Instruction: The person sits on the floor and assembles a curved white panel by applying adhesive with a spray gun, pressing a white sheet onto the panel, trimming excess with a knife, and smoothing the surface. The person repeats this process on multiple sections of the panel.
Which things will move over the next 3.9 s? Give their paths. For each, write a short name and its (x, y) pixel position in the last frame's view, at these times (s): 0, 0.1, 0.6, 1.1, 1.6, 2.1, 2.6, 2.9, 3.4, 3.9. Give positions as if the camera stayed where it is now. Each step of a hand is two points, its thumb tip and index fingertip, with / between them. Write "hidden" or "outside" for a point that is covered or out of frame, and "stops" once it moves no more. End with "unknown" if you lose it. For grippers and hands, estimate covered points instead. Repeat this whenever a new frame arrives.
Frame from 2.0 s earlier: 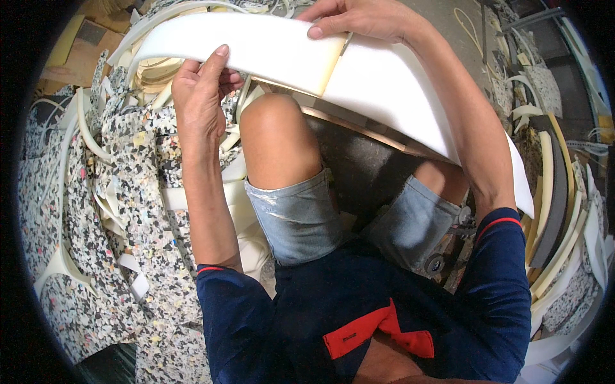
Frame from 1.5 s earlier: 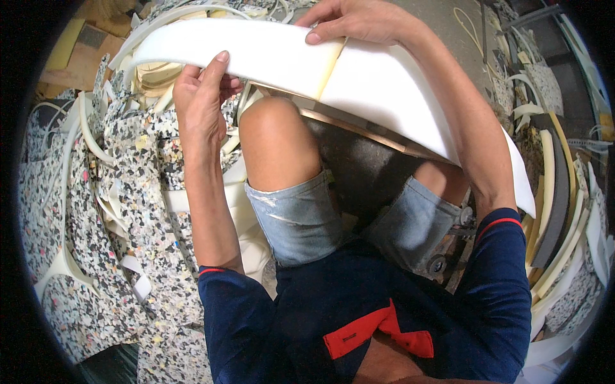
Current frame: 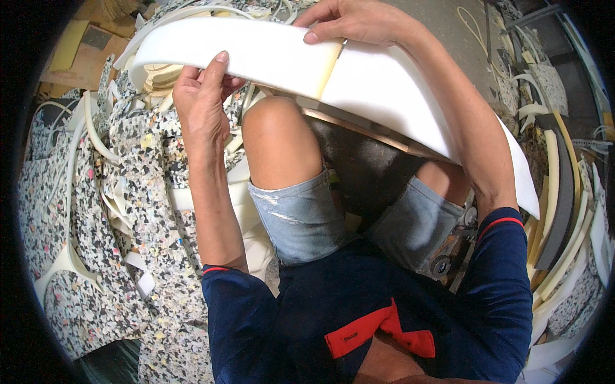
long white foam strip: (235, 46) (235, 46) (237, 47) (227, 44) (225, 44) (226, 54) (228, 51) (223, 53) (226, 51) (230, 38)
foam-covered wooden chair frame: (394, 106) (394, 106) (394, 106) (394, 106) (394, 106) (394, 106) (394, 106) (394, 106) (394, 106) (447, 111)
left hand: (224, 51)/(221, 49) (226, 52)/(223, 50) (230, 57)/(224, 53) (233, 55)/(229, 52) (232, 57)/(228, 54) (235, 63)/(232, 62) (272, 88)/(247, 48) (300, 108)/(279, 54) (305, 111)/(282, 45) (307, 95)/(304, 32)
right hand: (308, 38)/(296, 29) (310, 38)/(298, 30) (316, 42)/(303, 31) (308, 27)/(303, 7) (302, 144)/(284, 71) (308, 140)/(284, 77) (311, 161)/(312, 82) (313, 154)/(309, 71) (477, 181)/(467, 172) (516, 158)/(500, 152)

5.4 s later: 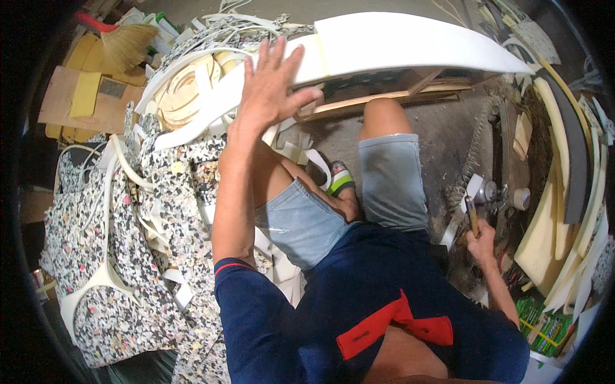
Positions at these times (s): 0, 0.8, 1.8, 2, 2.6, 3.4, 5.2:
long white foam strip: (234, 88) (221, 89) (228, 80) (228, 80) (211, 99) (192, 170) (192, 170)
foam-covered wooden chair frame: (399, 67) (380, 63) (380, 63) (380, 63) (380, 63) (395, 66) (364, 34)
long knife with wooden handle: (472, 211) (312, 163) (288, 129) (282, 109) (281, 107) (506, 159) (488, 85)
left hand: (313, 86)/(301, 47) (224, 117)/(236, 128) (236, 83)/(243, 88) (236, 83)/(242, 89) (224, 94)/(229, 98) (454, 83)/(455, 48) (275, 43)/(265, 36)
right hand: (473, 233)/(475, 229) (322, 207)/(323, 204) (289, 176)/(291, 167) (284, 158)/(287, 149) (286, 165)/(289, 157) (482, 179)/(485, 181) (506, 74)/(497, 72)

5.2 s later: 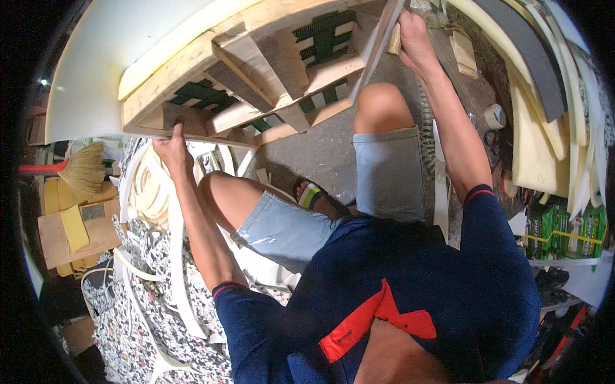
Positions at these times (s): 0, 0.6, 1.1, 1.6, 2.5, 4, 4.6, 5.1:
foam-covered wooden chair frame: (250, 62) (259, 42) (257, 47) (300, 29) (299, 31) (298, 33) (300, 34) (262, 49)
long knife with wooden handle: (386, 34) (532, 83) (460, 95) (471, 79) (467, 62) (459, 15) (501, 42) (491, 115)
left hand: (183, 121)/(173, 118) (186, 137)/(174, 129) (201, 165)/(193, 176) unknown
right hand: (398, 11)/(388, 14) (502, 132)/(507, 121) (502, 164)/(512, 137) (512, 149)/(522, 120) (511, 129)/(518, 99) (514, 67)/(509, 43) (527, 96)/(530, 76) (441, 147)/(429, 130)

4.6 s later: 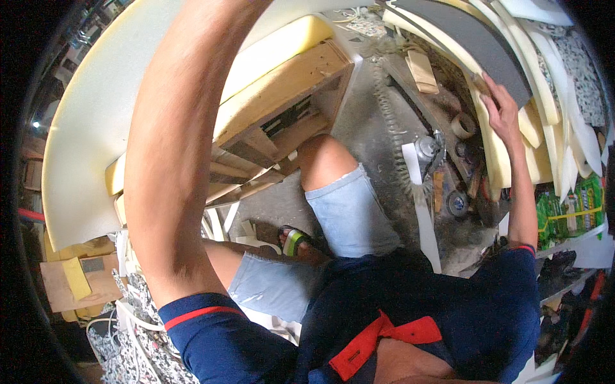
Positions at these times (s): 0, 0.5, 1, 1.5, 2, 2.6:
foam-covered wooden chair frame: (250, 96) (220, 115) stops
long knife with wooden handle: (447, 50) (436, 133) (164, 267) (154, 271) (154, 271) (131, 252)
right hand: (485, 96)/(483, 74) (391, 179)/(378, 164) (189, 325)/(195, 320) (167, 317)/(179, 313) (171, 317)/(182, 316) (140, 302)/(152, 305)

